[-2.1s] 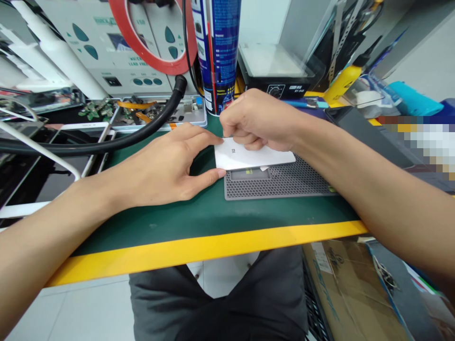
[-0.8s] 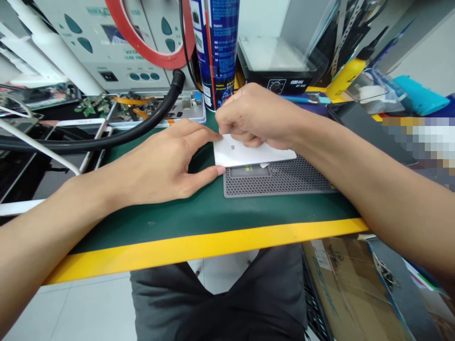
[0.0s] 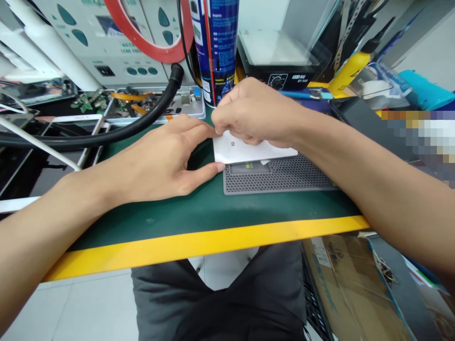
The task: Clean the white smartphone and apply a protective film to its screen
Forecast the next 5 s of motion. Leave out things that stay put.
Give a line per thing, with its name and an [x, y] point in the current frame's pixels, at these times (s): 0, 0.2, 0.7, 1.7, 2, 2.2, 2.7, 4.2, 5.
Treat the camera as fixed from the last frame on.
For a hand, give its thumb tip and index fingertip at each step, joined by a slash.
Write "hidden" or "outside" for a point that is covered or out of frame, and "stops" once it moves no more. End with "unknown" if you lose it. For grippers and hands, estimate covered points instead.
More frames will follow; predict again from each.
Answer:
right hand: [216, 134]/[249, 108] [215, 135]/[248, 111] [214, 135]/[247, 114] [213, 135]/[247, 115] [213, 135]/[244, 118] [213, 135]/[244, 117] [216, 132]/[243, 119] [217, 137]/[243, 128] [219, 137]/[247, 125]

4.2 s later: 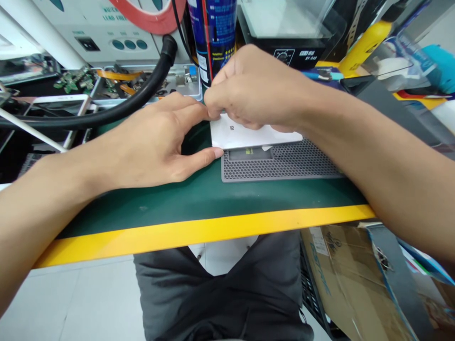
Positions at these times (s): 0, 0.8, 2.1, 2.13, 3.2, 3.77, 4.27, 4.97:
left hand: [222, 157]/[229, 121] [221, 157]/[227, 120] [222, 157]/[223, 120] [223, 157]/[223, 121] [222, 157]/[213, 126] [220, 155]/[210, 129] [218, 153]/[206, 131] [217, 155]/[216, 130]

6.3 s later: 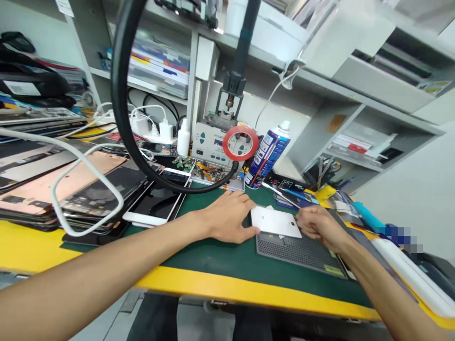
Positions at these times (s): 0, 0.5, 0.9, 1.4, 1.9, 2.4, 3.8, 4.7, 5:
white smartphone: [275, 222] [287, 228] [284, 226] [274, 229] [271, 226] [277, 226] stops
left hand: [261, 232]/[257, 209] [265, 229]/[264, 215] [257, 215]/[264, 216] [257, 239]/[259, 208] [258, 234]/[257, 201] [261, 234]/[264, 196] [259, 234]/[259, 208] [260, 234]/[262, 207] [259, 234]/[259, 212]
right hand: [300, 220]/[318, 223] [304, 202]/[305, 205] [288, 233]/[281, 218] [280, 213]/[282, 220] [257, 202]/[269, 205] [266, 205]/[279, 206] [269, 207]/[281, 207] [281, 211]/[293, 206] [271, 205]/[284, 205]

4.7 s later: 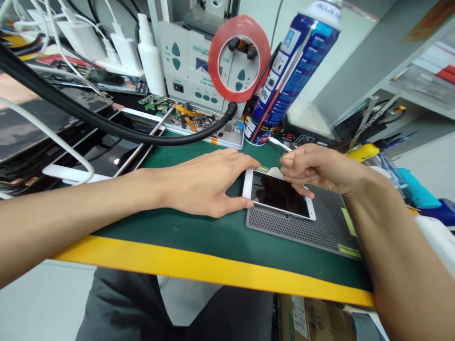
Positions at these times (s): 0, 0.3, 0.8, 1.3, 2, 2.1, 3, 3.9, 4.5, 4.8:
left hand: [252, 204]/[262, 168] [251, 204]/[256, 175] [253, 205]/[251, 183] [252, 205]/[257, 180] [250, 202]/[248, 188] [251, 203]/[251, 187] [249, 205]/[255, 181] [248, 205]/[249, 185] stops
right hand: [290, 175]/[312, 168] [275, 165]/[298, 166] [260, 178]/[285, 179] [270, 184]/[295, 182] [269, 171]/[289, 179] [264, 174]/[286, 180] [260, 178]/[286, 185] [250, 178]/[281, 186] [253, 183]/[279, 192] [251, 182]/[280, 190]

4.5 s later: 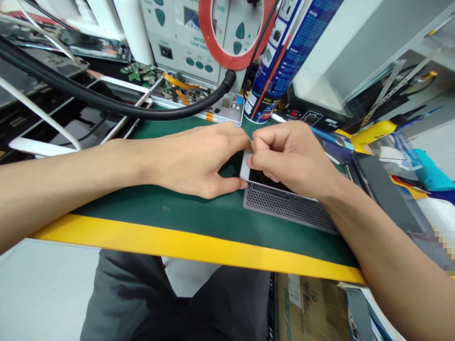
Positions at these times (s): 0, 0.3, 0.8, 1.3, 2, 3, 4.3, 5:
right hand: [252, 160]/[281, 167] [250, 159]/[282, 165] [251, 161]/[278, 165] [250, 161]/[276, 166] [251, 165]/[267, 175] [251, 165]/[267, 173] [251, 167]/[267, 174] [252, 159]/[270, 165]

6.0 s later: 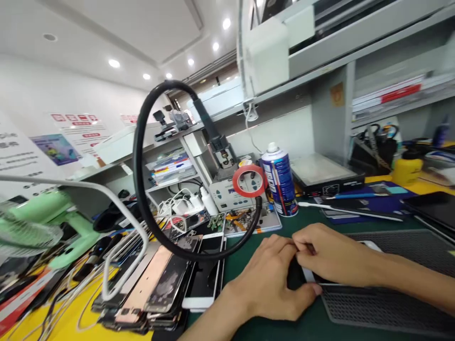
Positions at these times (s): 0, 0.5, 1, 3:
left hand: [323, 300]/[306, 264] [319, 282]/[314, 258] [316, 273]/[308, 246] [303, 281]/[295, 241]
right hand: [305, 254]/[317, 255] [307, 260]/[320, 259] [309, 260]/[324, 259] [302, 231]/[322, 235]

